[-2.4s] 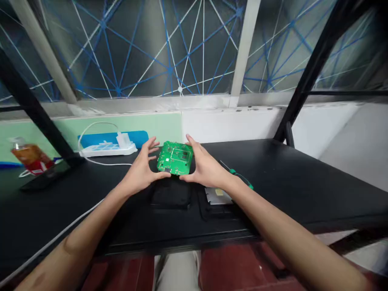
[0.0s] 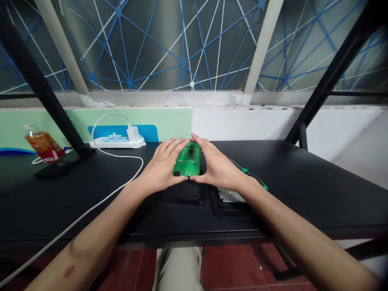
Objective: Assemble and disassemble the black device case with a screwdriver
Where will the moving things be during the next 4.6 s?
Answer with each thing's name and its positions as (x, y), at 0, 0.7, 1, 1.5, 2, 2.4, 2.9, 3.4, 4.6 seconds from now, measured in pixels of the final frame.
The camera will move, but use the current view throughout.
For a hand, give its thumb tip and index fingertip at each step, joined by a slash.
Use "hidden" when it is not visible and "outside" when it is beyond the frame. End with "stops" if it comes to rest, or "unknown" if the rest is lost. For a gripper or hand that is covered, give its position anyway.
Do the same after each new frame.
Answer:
green circuit board: (187, 159) (177, 152) (177, 152) (178, 152) (180, 155) (186, 166) (188, 172) (189, 173) (190, 178)
left hand: (186, 176)/(190, 141) (184, 163)/(168, 125) (183, 162)/(174, 127) (181, 165)/(174, 129) (183, 169)/(173, 133) (170, 201)/(163, 154) (177, 201)/(167, 150) (177, 200)/(167, 152) (174, 199)/(168, 158)
right hand: (193, 177)/(191, 134) (190, 171)/(192, 136) (189, 176)/(186, 141) (193, 175)/(191, 139) (196, 174)/(194, 141) (197, 178)/(196, 139) (197, 181)/(193, 141) (196, 181)/(192, 141) (198, 186)/(190, 145)

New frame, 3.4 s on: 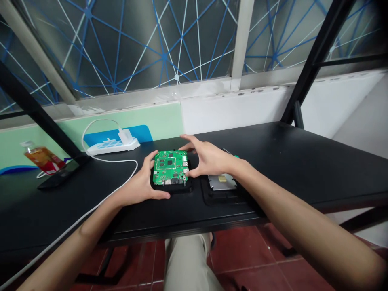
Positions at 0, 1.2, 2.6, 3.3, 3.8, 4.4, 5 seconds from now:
green circuit board: (171, 168) (173, 172) (173, 177) (174, 185) stops
black case cover with white label: (222, 185) (222, 185) (222, 185) (222, 185) (222, 185) (217, 180) (177, 149)
left hand: (171, 195)/(158, 150) (169, 194)/(160, 155) (167, 201)/(168, 169) (172, 188)/(167, 161) (218, 212)/(211, 161) (206, 201)/(203, 151) (171, 170)/(160, 131)
right hand: (187, 174)/(179, 136) (189, 179)/(179, 140) (185, 173)/(179, 146) (192, 145)/(189, 135) (195, 141)/(191, 133) (197, 136)/(192, 130) (187, 165)/(188, 121)

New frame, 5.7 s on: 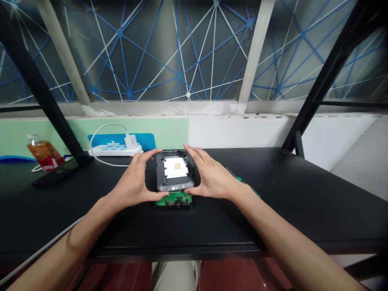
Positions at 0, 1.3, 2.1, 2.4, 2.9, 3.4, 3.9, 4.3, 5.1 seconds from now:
black case cover with white label: (176, 169) (161, 168) (163, 173) (172, 168) (171, 170) (169, 178) (169, 184) (170, 188) (169, 188)
left hand: (167, 190)/(160, 149) (173, 187)/(161, 148) (174, 198)/(159, 146) (172, 188)/(157, 145) (171, 190)/(159, 145) (170, 198)/(164, 152) (170, 204)/(171, 162) (170, 208)/(173, 165) (174, 208)/(175, 171)
right hand: (188, 190)/(184, 145) (175, 192)/(179, 143) (176, 204)/(182, 145) (182, 189)/(188, 140) (183, 189)/(187, 141) (182, 198)/(184, 149) (182, 205)/(180, 157) (182, 208)/(180, 161) (180, 209)/(179, 164)

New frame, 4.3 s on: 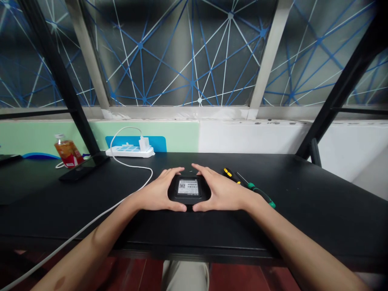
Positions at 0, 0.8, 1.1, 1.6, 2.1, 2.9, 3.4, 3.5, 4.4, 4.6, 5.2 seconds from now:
black case cover with white label: (189, 188) (188, 189) (186, 189) (185, 191) (186, 191) (193, 201) (193, 201) (193, 201) (193, 201) (193, 201) (196, 204)
black case base tray: (188, 210) (188, 210) (188, 210) (188, 210) (188, 210) (188, 210) (188, 210) (188, 210) (188, 210) (188, 210) (203, 227)
yellow and black screwdriver: (232, 175) (232, 175) (232, 175) (232, 175) (232, 175) (229, 161) (227, 153) (232, 149) (210, 161) (208, 162) (225, 156)
left hand: (183, 209)/(186, 168) (188, 209)/(187, 173) (189, 212)/(185, 172) (189, 211)/(184, 172) (189, 211)/(187, 176) (185, 184)/(190, 182) (174, 168)/(179, 175) (177, 172)/(182, 180) (186, 184)/(186, 191) (187, 185)/(186, 191) (191, 240)/(199, 192)
right hand: (196, 210)/(193, 163) (194, 211)/(192, 166) (193, 210)/(191, 167) (193, 209)/(191, 169) (192, 207)/(190, 170) (222, 172)/(228, 167) (225, 156)/(226, 149) (229, 146)/(234, 134) (213, 155)/(217, 148) (210, 157)/(214, 150) (231, 144)/(234, 141)

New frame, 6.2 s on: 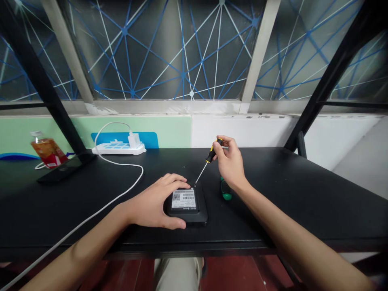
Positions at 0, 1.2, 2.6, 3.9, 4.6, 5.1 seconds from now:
black case cover with white label: (184, 200) (185, 199) (183, 198) (182, 190) stops
black case base tray: (191, 223) (193, 220) (193, 219) (189, 208) stops
yellow and black screwdriver: (211, 155) (212, 154) (202, 155) (208, 160) stops
left hand: (184, 229)/(192, 189) (185, 227)/(196, 185) (188, 226)/(193, 182) (184, 212)/(186, 178) stops
right hand: (215, 142)/(217, 137) (216, 143)/(218, 134) (206, 151)/(212, 147) (212, 142)/(212, 138) (208, 145)/(207, 140) (207, 145)/(207, 141)

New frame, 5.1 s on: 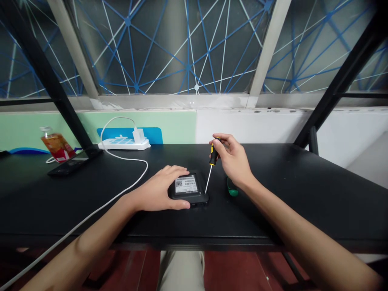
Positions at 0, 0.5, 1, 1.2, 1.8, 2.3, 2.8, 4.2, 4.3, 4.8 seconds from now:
black case base tray: (194, 203) (194, 205) (189, 210) stops
yellow and black screwdriver: (213, 158) (216, 150) (202, 153) (200, 156) (200, 156) (199, 160) (197, 163) (202, 158) stops
left hand: (188, 207)/(191, 173) (188, 210)/(190, 173) (167, 158)/(170, 164) (168, 158)/(171, 165) (169, 160)/(173, 167) (177, 174)/(183, 168) (176, 180)/(185, 168) (179, 190)/(187, 171) stops
right hand: (213, 140)/(212, 136) (225, 135)/(228, 132) (206, 148)/(214, 145) (204, 151)/(211, 147) (205, 149)/(213, 145) (204, 148)/(208, 145) (201, 151)/(205, 148) (207, 144)/(211, 143) (208, 144)/(212, 142) (210, 143)/(214, 142)

